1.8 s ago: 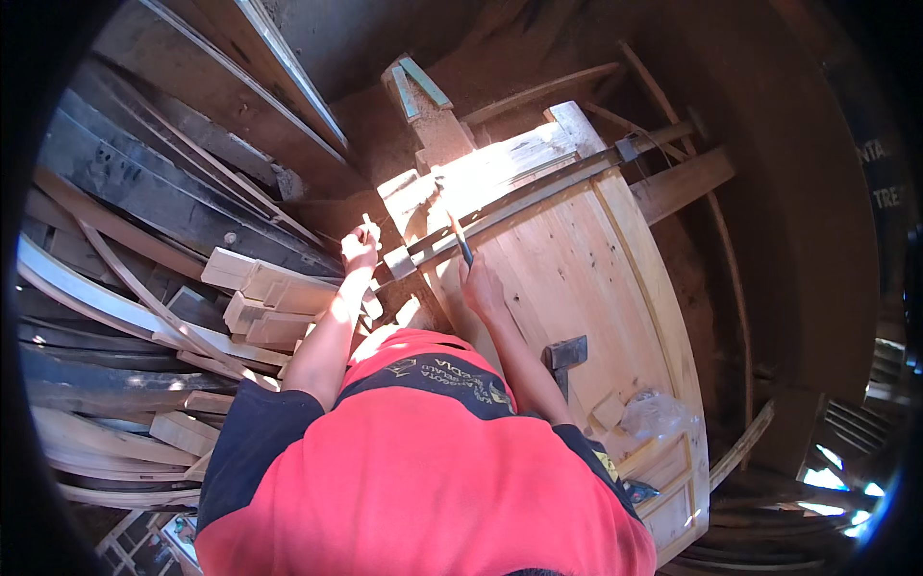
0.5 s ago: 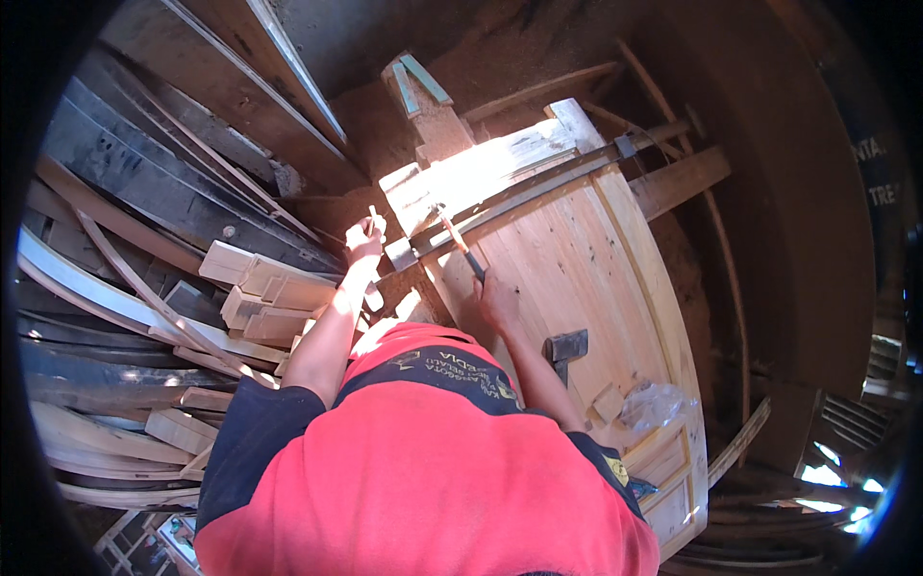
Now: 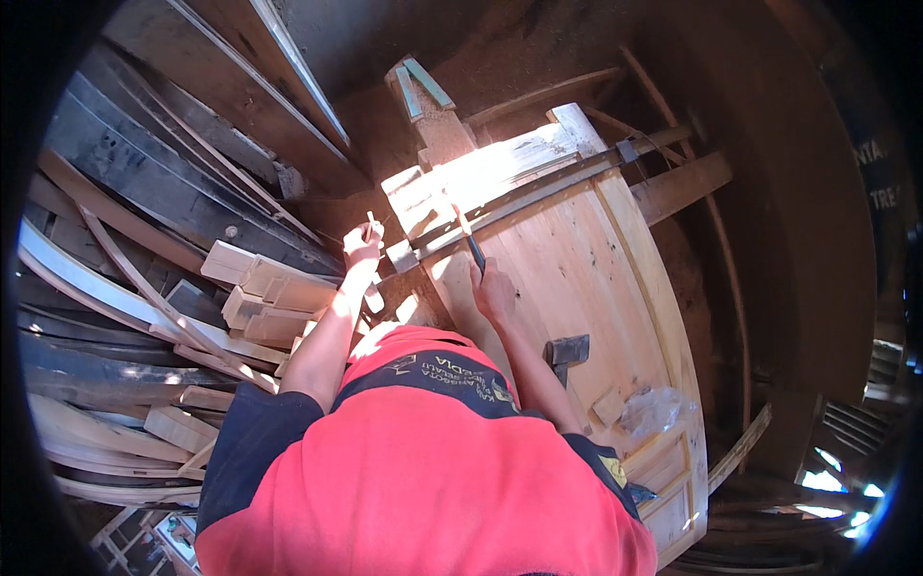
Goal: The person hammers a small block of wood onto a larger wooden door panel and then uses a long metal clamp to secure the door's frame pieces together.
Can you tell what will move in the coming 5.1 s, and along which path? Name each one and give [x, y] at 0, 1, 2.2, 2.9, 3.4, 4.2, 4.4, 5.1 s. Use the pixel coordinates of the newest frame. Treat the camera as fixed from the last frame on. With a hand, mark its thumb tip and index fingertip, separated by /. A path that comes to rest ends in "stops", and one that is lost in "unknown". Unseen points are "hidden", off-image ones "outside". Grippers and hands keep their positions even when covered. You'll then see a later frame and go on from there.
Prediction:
claw hammer with orange and black handle: [467, 230] [580, 292] [589, 246] [614, 152] [680, 180] [588, 140] [657, 187] [590, 154]
small wooden peg: [369, 225] [502, 151] [575, 148] [571, 143] [573, 143] hidden hidden hidden
left hand: [379, 224]/[377, 225] [505, 147]/[509, 151] [574, 151]/[575, 146] [571, 145]/[570, 140] [561, 148]/[555, 147] [545, 187]/[545, 177] stops
right hand: [472, 264]/[487, 267] [562, 329]/[561, 330] [578, 276]/[579, 282] [602, 185]/[607, 188] [628, 166]/[636, 166] [585, 183]/[590, 190] [610, 178]/[610, 183] [590, 188]/[592, 200]

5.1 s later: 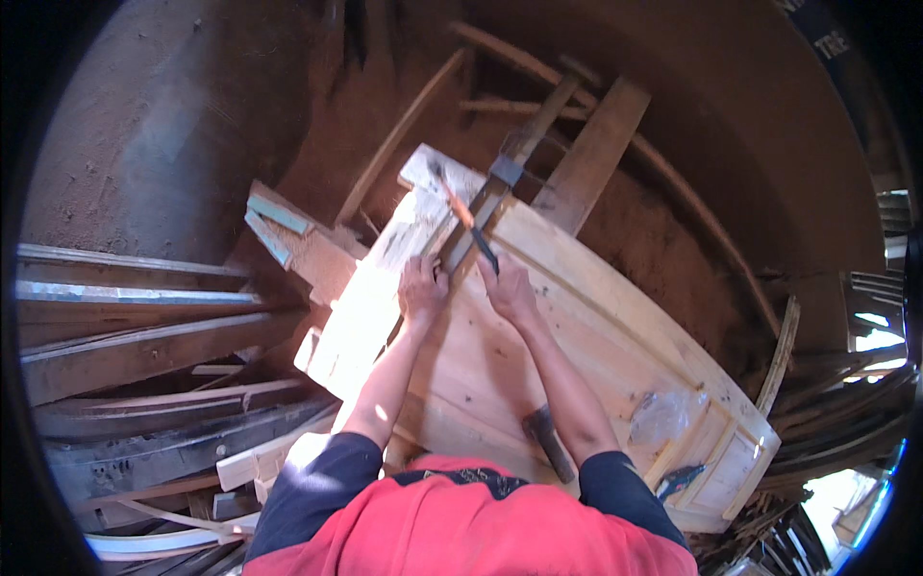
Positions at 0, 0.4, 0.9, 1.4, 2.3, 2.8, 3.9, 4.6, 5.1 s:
claw hammer with orange and black handle: [463, 213] [482, 214] [478, 200] [495, 189] [529, 256] [530, 269] [460, 181] [476, 210] [459, 210]
left hand: [438, 271]/[435, 257] [438, 269]/[435, 254] [437, 275]/[434, 260] [440, 270]/[435, 255] [438, 179]/[435, 170] [428, 178]/[421, 173] [451, 293]/[413, 246] stops
right hand: [481, 261]/[494, 264] [491, 255]/[504, 267] [489, 248]/[498, 251] [490, 252]/[499, 259] [530, 307]/[529, 315] [528, 320]/[525, 332] [474, 233]/[486, 236] [479, 251]/[487, 254] [479, 250]/[493, 257]

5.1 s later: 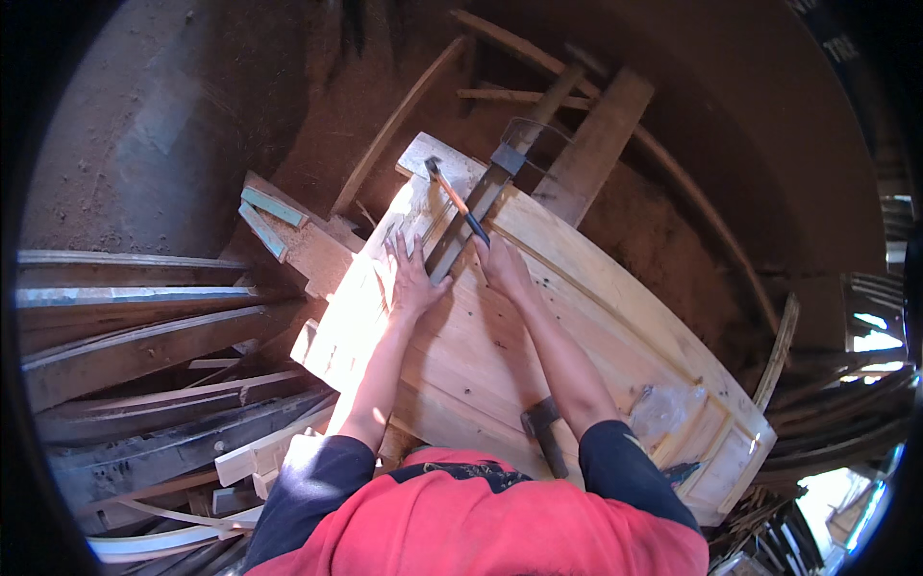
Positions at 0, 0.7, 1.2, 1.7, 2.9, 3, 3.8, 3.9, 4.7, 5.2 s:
claw hammer with orange and black handle: [457, 202] [454, 201] [464, 173] [533, 298] [541, 400] [545, 403] [554, 416] [549, 430] [589, 477] [640, 505]
dark metal hatchet: [547, 432] [547, 432] [547, 432] [547, 432] [529, 422] [534, 422] [551, 448] [548, 459] [599, 498] [639, 522]
blue electric drill: [679, 472] [679, 472] [679, 472] [679, 472] [679, 472] [679, 472] [660, 443] [662, 459] [664, 458] [668, 475]
right hand: [478, 243]/[491, 250] [474, 241]/[490, 252] [477, 224]/[484, 240] [538, 349]/[544, 346] [506, 440]/[519, 427] [506, 440]/[516, 429] [596, 493]/[597, 490] [587, 506]/[580, 501] [605, 541]/[604, 537] [625, 517]/[623, 504]

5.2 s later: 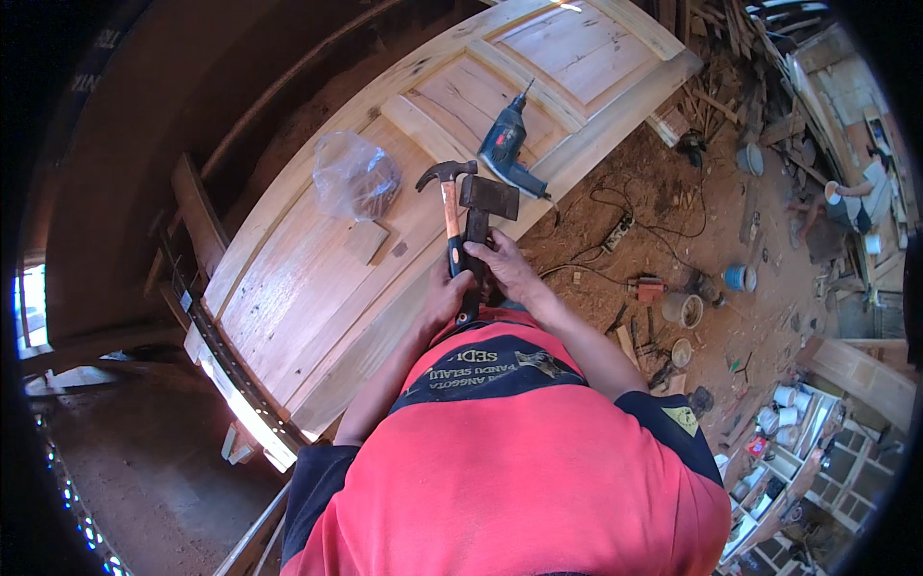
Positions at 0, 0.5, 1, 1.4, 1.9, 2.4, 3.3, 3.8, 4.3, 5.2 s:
claw hammer with orange and black handle: [451, 220] [435, 156] [483, 143] [506, 138] [520, 148] [517, 220] [516, 255] [528, 266] [515, 249] [523, 255]
dark metal hatchet: [480, 223] [572, 161] [579, 114] [587, 124] stops
small wooden block: [365, 239] [365, 239] [365, 239] [380, 239] [439, 252] [458, 246] stops
left hand: [469, 278]/[468, 252] [454, 186]/[451, 177] [501, 183]/[494, 173] [397, 237]/[375, 234] [459, 262]/[414, 262] [451, 244]/[445, 263] [440, 242]/[439, 257] stops
right hand: [467, 245]/[465, 239] [558, 165]/[563, 166] [555, 141]/[558, 131] [497, 149]/[495, 152] [523, 162]/[521, 163] [537, 230]/[538, 223] [529, 257]/[527, 242] [532, 257]/[530, 242] [530, 252]/[530, 238] [538, 256]/[538, 242]

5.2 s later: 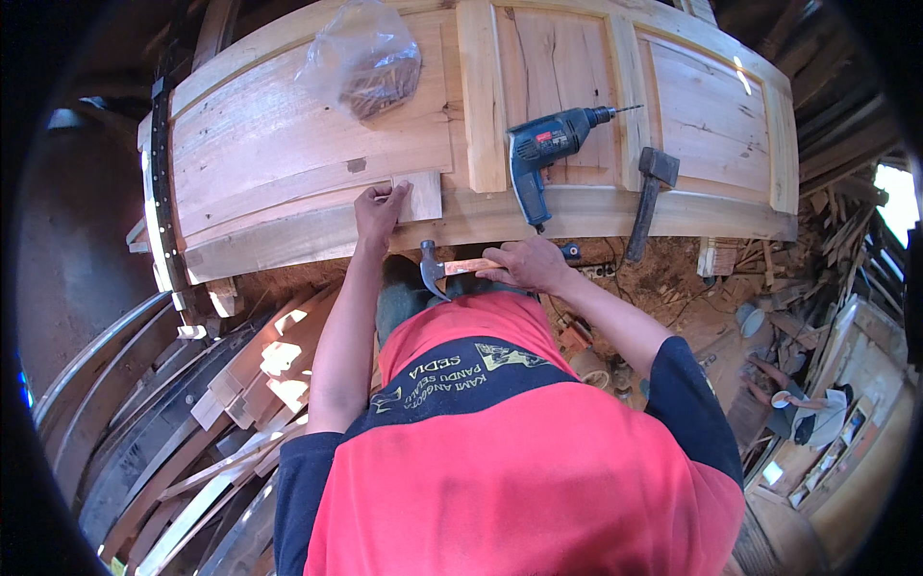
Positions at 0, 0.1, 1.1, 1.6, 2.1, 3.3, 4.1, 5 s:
claw hammer with orange and black handle: [470, 265] [467, 273] [467, 257] [403, 221] [287, 241] [225, 293] stops
small wooden block: [418, 197] [417, 198] [426, 196] [247, 246] [208, 246] [198, 247] stops
left hand: [405, 183]/[396, 194] [406, 184]/[397, 194] [411, 185]/[402, 195] [233, 249]/[234, 243] [219, 252]/[196, 247] [207, 254]/[190, 248] stops
right hand: [482, 279]/[496, 262] [481, 284]/[493, 265] [477, 269]/[487, 250] [403, 235]/[414, 220] [280, 256]/[300, 243] [222, 294]/[232, 282] stops

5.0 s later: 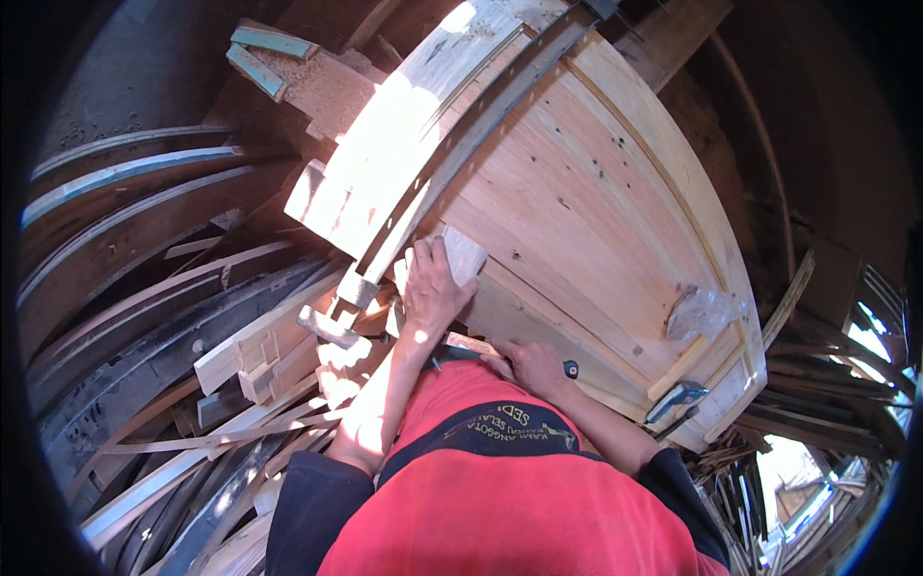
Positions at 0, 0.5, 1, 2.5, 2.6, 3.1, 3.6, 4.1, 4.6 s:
claw hammer with orange and black handle: [473, 346] [475, 337] [556, 342] [643, 247] [643, 244] [649, 247] [653, 255] stops
small wooden block: [461, 255] [463, 255] [434, 290] [603, 165] [599, 160] [535, 234] [542, 285] [599, 332] [618, 381]
left hand: [471, 282]/[440, 243] [471, 282]/[441, 243] [441, 313]/[413, 266] [594, 179]/[598, 134] [587, 173]/[597, 129] [533, 254]/[538, 204] [542, 299]/[553, 261] [591, 349]/[606, 317] [598, 393]/[627, 373]
right hand: [487, 359]/[493, 344] [490, 355]/[498, 343] [557, 356]/[563, 343] [631, 252]/[653, 234] [631, 248]/[652, 231] [629, 239]/[653, 226] [625, 386]/[634, 382] [623, 385]/[632, 383] [650, 401]/[657, 397]

